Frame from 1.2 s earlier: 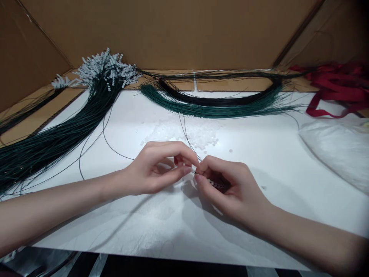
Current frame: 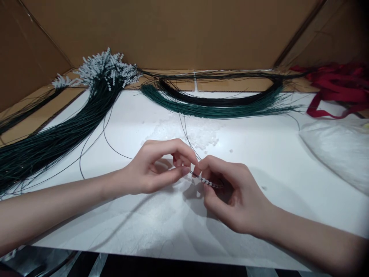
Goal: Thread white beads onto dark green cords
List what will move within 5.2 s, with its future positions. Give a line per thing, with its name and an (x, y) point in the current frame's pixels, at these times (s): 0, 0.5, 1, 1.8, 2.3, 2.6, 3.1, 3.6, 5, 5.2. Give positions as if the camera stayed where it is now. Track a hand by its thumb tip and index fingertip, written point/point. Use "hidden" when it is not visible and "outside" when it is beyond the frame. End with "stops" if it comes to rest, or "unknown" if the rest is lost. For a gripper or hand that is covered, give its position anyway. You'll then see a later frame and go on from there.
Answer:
left hand: (188, 174)/(197, 167) (188, 173)/(197, 168) (189, 174)/(198, 168) (188, 175)/(197, 169) (187, 174)/(197, 169) (186, 174)/(196, 169) (187, 173)/(196, 170) (174, 133)/(175, 131) (179, 138)/(178, 139) (178, 138)/(177, 136)
right hand: (208, 193)/(200, 185) (211, 195)/(202, 186) (211, 195)/(203, 187) (212, 195)/(201, 188) (214, 197)/(199, 187) (214, 197)/(199, 188) (203, 191)/(199, 189) (199, 183)/(202, 191) stops

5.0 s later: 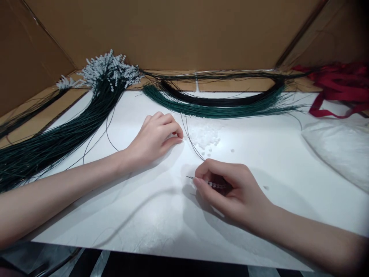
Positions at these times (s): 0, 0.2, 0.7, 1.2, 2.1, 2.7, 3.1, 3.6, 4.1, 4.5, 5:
small white bead: hidden hidden hidden hidden hidden hidden (177, 138) (184, 157) (186, 172) stops
left hand: (180, 139)/(180, 139) (180, 138)/(178, 136) (179, 137)/(175, 137) (179, 139)/(175, 139) (180, 133)/(175, 139) (180, 139)/(177, 143) (173, 136)/(175, 137) (182, 158)/(188, 156) (186, 172)/(192, 164) (188, 173)/(192, 159) (189, 173)/(193, 158)

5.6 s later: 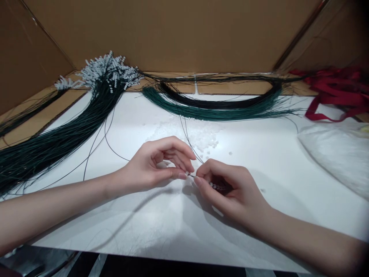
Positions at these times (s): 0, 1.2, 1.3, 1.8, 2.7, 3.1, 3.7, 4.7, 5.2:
dark cord with white beads: (213, 185) (211, 186) (211, 186) (211, 186) (211, 185) (210, 184) (203, 179) (210, 184) (211, 183)
left hand: (188, 177)/(192, 159) (190, 179)/(194, 163) (190, 179)/(195, 165) (191, 181)/(197, 166) (191, 179)/(198, 167) (190, 180)/(202, 168) (188, 179)/(202, 166) (186, 174)/(190, 161) (187, 163)/(188, 149)
right hand: (199, 181)/(202, 190) (199, 183)/(201, 192) (198, 183)/(201, 191) (199, 184)/(202, 192) (198, 184)/(201, 192) (198, 182)/(201, 190) (201, 178)/(201, 180) (198, 183)/(198, 188) (198, 178)/(200, 184)

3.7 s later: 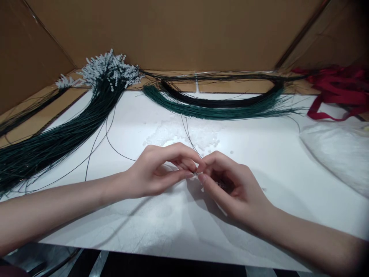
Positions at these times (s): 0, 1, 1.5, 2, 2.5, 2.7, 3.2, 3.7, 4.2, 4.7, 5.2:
dark cord with white beads: (205, 178) (212, 184) (213, 182) (204, 182) (204, 186) (205, 186) (205, 183) (205, 182) (196, 166) (194, 162) (196, 160)
left hand: (190, 178)/(204, 165) (188, 173)/(192, 160) (188, 162)/(189, 148) (196, 168)/(205, 158) (200, 170)/(206, 166) (200, 170)/(206, 166) (200, 169)/(216, 160) (196, 166)/(213, 159) (182, 153)/(198, 145) (187, 178)/(190, 156) (184, 164)/(185, 162)
right hand: (203, 177)/(203, 179) (199, 182)/(200, 187) (200, 177)/(201, 183) (198, 174)/(201, 180) (194, 173)/(206, 181) (193, 176)/(208, 179) (200, 170)/(207, 178) (205, 164)/(207, 176) (207, 173)/(204, 169) (209, 163)/(211, 170) (208, 162)/(210, 168)

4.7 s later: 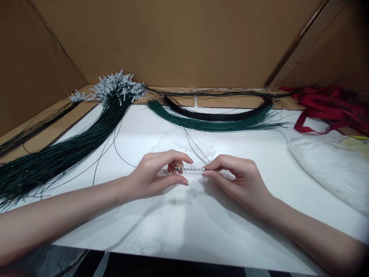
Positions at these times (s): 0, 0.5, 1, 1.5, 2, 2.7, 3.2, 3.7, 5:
dark cord with white beads: (193, 169) (195, 168) (199, 117) outside outside (116, 69) (131, 41) (143, 52) (149, 78)
left hand: (187, 184)/(190, 164) (185, 172)/(186, 169) (197, 150)/(198, 119) (146, 12)/(147, 51) (13, 32)/(32, 52) (57, 3)/(75, 36) outside outside/(103, 23) (79, 53)/(81, 62)
right hand: (207, 171)/(208, 177) (205, 170)/(207, 175) (208, 116)/(210, 122) outside outside (142, 110)/(144, 106) (152, 105)/(153, 101) (175, 80)/(177, 78) (185, 92)/(187, 91)

